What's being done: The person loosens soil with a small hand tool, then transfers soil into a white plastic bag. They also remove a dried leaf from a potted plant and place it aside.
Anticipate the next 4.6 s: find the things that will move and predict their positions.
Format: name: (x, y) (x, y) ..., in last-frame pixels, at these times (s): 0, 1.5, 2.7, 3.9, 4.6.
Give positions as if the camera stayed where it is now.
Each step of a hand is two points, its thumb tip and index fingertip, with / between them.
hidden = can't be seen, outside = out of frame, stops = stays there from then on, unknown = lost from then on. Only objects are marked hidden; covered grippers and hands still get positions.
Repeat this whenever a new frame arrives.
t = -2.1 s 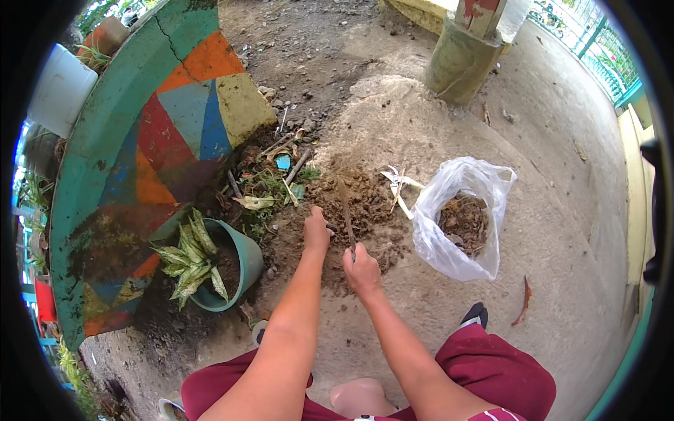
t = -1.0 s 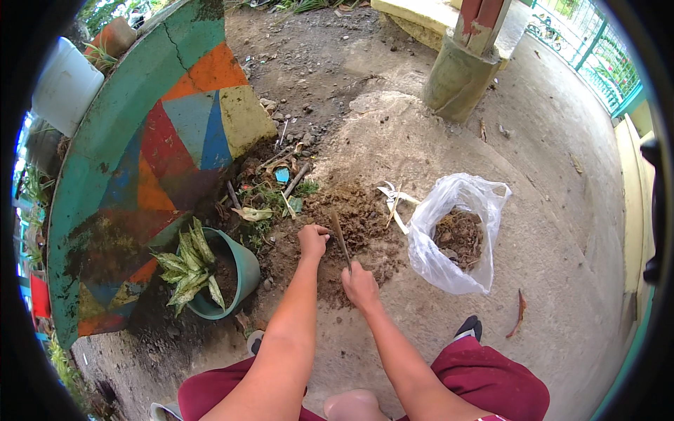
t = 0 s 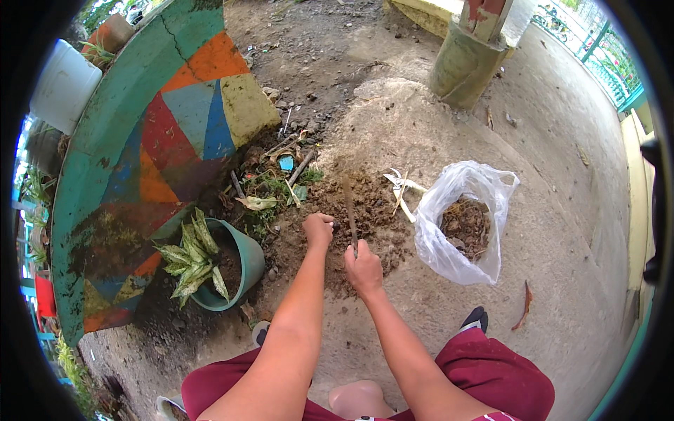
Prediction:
long-bladed garden knife: (353, 225) (347, 248) (348, 242) (350, 254) (364, 213)
left hand: (329, 222)/(331, 220) (329, 224)/(329, 219) (333, 227)/(328, 217) (331, 227)/(324, 219) (344, 199)/(339, 196)
right hand: (350, 250)/(356, 251) (349, 271)/(355, 273) (353, 265)/(358, 267) (353, 273)/(358, 275) (368, 236)/(373, 233)

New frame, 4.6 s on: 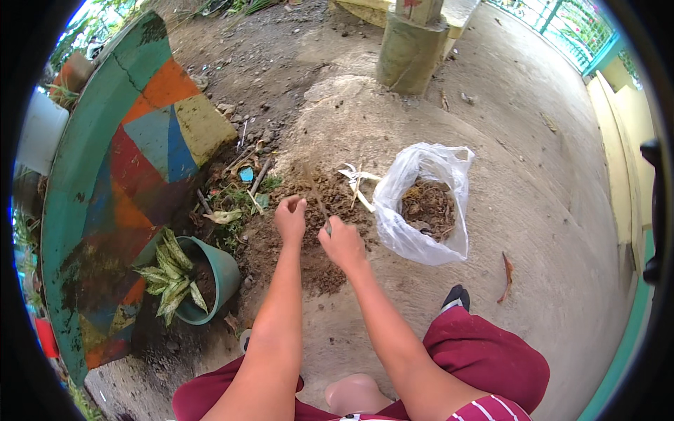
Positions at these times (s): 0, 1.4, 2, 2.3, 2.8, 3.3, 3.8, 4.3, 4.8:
long-bladed garden knife: (322, 209) (386, 168) (308, 236) (306, 232) (311, 229) (312, 240) (306, 249) (310, 231) (303, 227)
left hand: (304, 200)/(299, 197) (395, 205)/(395, 199) (290, 239)/(287, 233) (288, 236)/(289, 232) (289, 237)/(291, 230) (291, 238)/(292, 232) (286, 235)/(286, 233) (290, 238)/(286, 232) (291, 229)/(288, 224)
right hand: (329, 232)/(334, 228) (387, 199)/(391, 193) (316, 262)/(325, 259) (313, 255)/(322, 252) (313, 259)/(323, 258) (315, 263)/(324, 263) (315, 271)/(323, 269) (311, 259)/(320, 258) (309, 254)/(317, 253)

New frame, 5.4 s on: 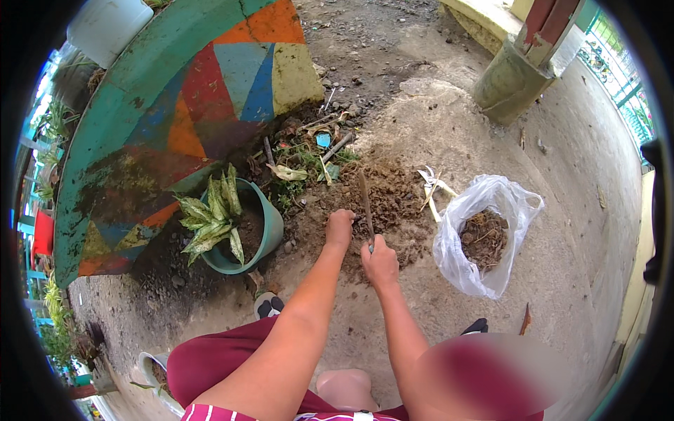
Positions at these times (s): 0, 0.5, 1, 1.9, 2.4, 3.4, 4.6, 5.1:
long-bladed garden knife: (370, 221) (370, 227) (365, 238) (367, 226) (363, 230) (364, 234) (416, 201) (534, 211)
left hand: (348, 219)/(352, 214) (349, 219)/(351, 221) (346, 222)/(350, 220) (353, 212)/(352, 209) (347, 212)/(349, 209) (344, 218)/(342, 215) (387, 198)/(381, 194) (465, 240)/(471, 238)
right hand: (366, 247)/(375, 248) (367, 255)/(375, 256) (365, 260)/(373, 262) (366, 253)/(373, 253) (364, 253)/(370, 256) (364, 259)/(371, 261) (410, 225)/(415, 227) (516, 230)/(518, 228)

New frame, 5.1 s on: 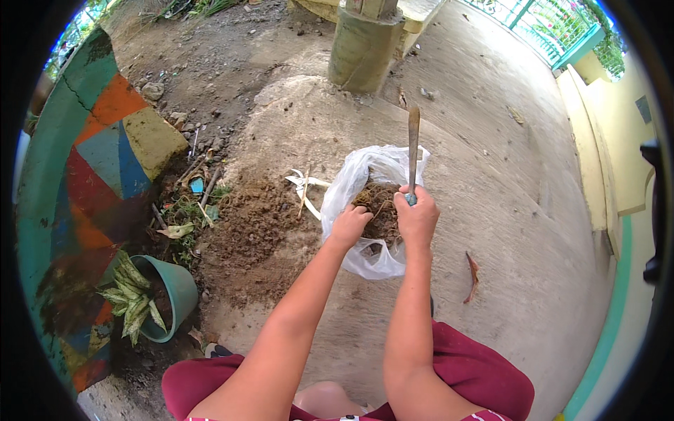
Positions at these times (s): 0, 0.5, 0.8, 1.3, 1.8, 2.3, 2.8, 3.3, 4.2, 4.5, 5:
long-bladed garden knife: (413, 166) (325, 175) (250, 234) (252, 237) (255, 249) (257, 262) (253, 256) (251, 251) (254, 245) (250, 250) (252, 252)
left hand: (361, 223)/(368, 218) (295, 196)/(285, 180) (226, 232)/(218, 225) (240, 246)/(235, 238) (239, 249)/(230, 238) (240, 252)/(235, 242) (239, 245)/(234, 237) (237, 242)/(233, 237) (237, 246)/(229, 241) (233, 241)/(225, 240) (238, 245)/(230, 240)
right hand: (399, 194)/(403, 191) (321, 206)/(327, 206) (254, 252)/(265, 254) (256, 260)/(265, 261) (259, 273)/(268, 273) (264, 278)/(273, 279) (264, 273)/(272, 274) stops

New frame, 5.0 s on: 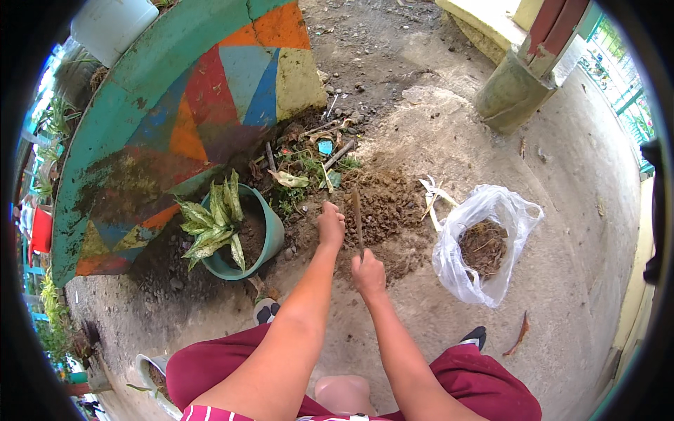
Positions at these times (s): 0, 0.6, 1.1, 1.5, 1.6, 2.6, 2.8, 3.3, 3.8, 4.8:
long-bladed garden knife: (359, 233) (412, 225) (401, 214) (339, 169) (311, 161) (369, 164) (410, 169) (443, 182) (437, 177) (431, 181)
left hand: (342, 219)/(336, 211) (383, 231)/(377, 216) (358, 186)/(355, 200) (259, 162)/(253, 182) (253, 184)/(243, 189) (271, 197)/(270, 195) (356, 206)/(346, 183) (388, 269)/(361, 232) (390, 292)/(380, 249) (385, 243)/(377, 241)
right hand: (358, 257)/(363, 257) (405, 240)/(407, 244) (398, 232)/(399, 240) (345, 188)/(349, 201) (314, 180)/(320, 191) (374, 181)/(376, 194) (412, 184)/(411, 196) (438, 193)/(433, 201) (432, 190)/(428, 197) (427, 194)/(425, 205)

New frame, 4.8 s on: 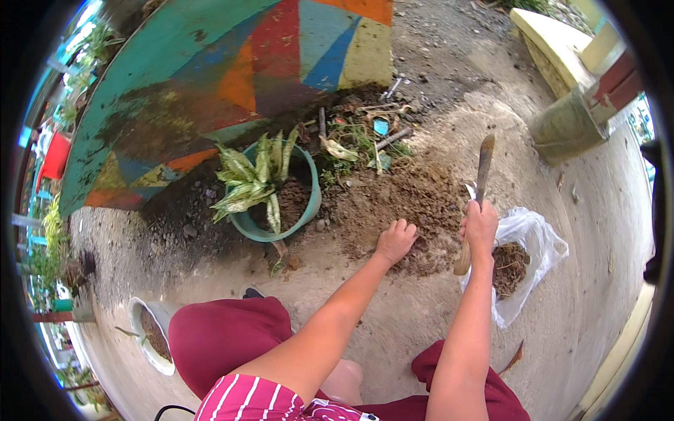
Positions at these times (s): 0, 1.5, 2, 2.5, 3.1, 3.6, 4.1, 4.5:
long-bladed garden knife: (480, 189) (270, 198) (278, 192) (281, 193) (456, 191) (464, 199) (467, 193) (450, 192)
left hand: (417, 237)/(409, 233) (239, 171)/(240, 177) (253, 172)/(250, 181) (239, 147)/(242, 160) (411, 200)/(391, 169) (414, 248)/(394, 204) (422, 235)/(417, 197) (401, 231)/(402, 228)
right hand: (473, 201)/(469, 212) (277, 215)/(297, 223) (289, 209)/(309, 216) (303, 212)/(318, 209) (468, 214)/(469, 221) (468, 218)/(465, 228) (470, 212)/(465, 222) (454, 209)/(452, 219)

